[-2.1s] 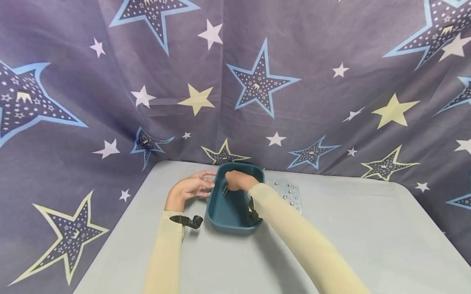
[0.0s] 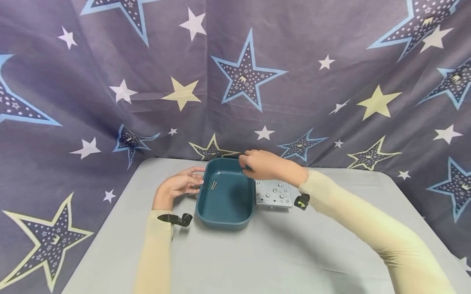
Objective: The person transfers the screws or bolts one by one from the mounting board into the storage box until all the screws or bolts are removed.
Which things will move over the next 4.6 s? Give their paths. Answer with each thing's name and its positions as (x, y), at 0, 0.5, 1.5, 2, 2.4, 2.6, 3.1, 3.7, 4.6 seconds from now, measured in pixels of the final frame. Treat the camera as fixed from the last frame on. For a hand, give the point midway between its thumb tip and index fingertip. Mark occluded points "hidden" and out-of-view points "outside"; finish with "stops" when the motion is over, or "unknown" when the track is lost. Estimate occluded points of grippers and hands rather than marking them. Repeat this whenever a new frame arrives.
right hand: (238, 170) (258, 181) (279, 198) stops

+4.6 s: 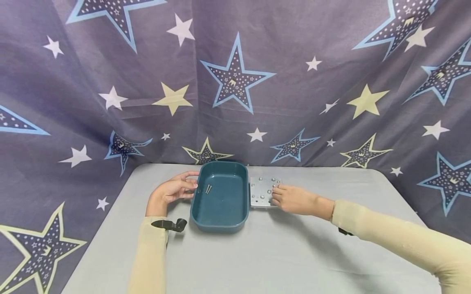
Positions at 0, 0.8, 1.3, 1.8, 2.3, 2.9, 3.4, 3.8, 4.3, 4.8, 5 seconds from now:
silver screw: hidden hidden hidden hidden (278, 195) (278, 192) (273, 185) (263, 178) (248, 169) (231, 168) (227, 169)
right hand: (272, 199) (273, 199) (274, 200) (274, 197) (277, 195) (277, 187) (270, 179) (261, 174) (248, 166) (230, 165) (225, 166)

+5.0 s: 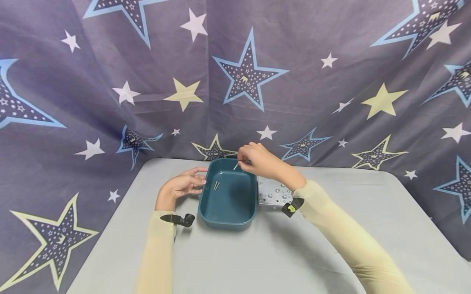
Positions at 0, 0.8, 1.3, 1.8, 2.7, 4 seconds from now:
silver screw: (236, 167) (217, 182) (215, 187) (214, 190) (211, 196) (211, 200)
right hand: (234, 163) (215, 176) (212, 182) (212, 183) (208, 190) (208, 194)

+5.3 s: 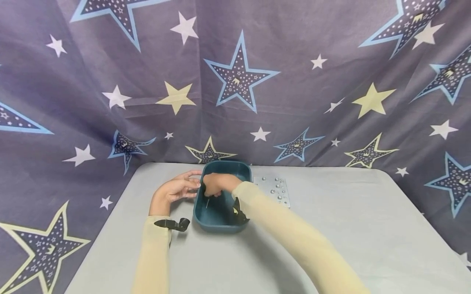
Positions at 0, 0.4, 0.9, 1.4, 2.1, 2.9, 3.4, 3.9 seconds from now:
right hand: (204, 194) (207, 184) (223, 173) (251, 176) (263, 186) (264, 189) stops

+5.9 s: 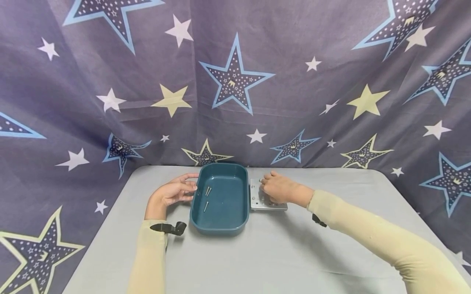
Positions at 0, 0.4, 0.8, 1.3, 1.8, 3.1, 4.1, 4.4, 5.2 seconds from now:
silver screw: hidden hidden hidden hidden hidden hidden (267, 188) (265, 185) (263, 175)
right hand: (261, 193) (261, 193) (261, 193) (259, 191) (261, 191) (264, 191) (265, 190) (263, 185) (262, 176)

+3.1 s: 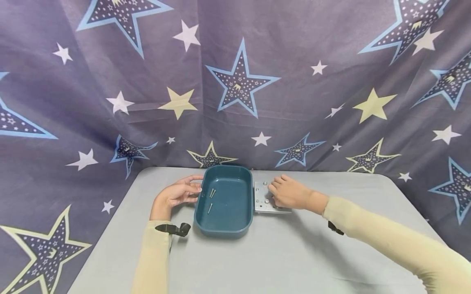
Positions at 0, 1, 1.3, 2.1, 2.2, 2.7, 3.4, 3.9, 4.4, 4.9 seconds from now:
silver screw: hidden (271, 191) (269, 188) (268, 178) (267, 177) (259, 173) (242, 168) (229, 169) (225, 174) (222, 179)
right hand: (268, 194) (269, 193) (268, 187) (267, 179) (266, 178) (259, 174) (240, 168) (227, 167) (223, 170) (221, 173)

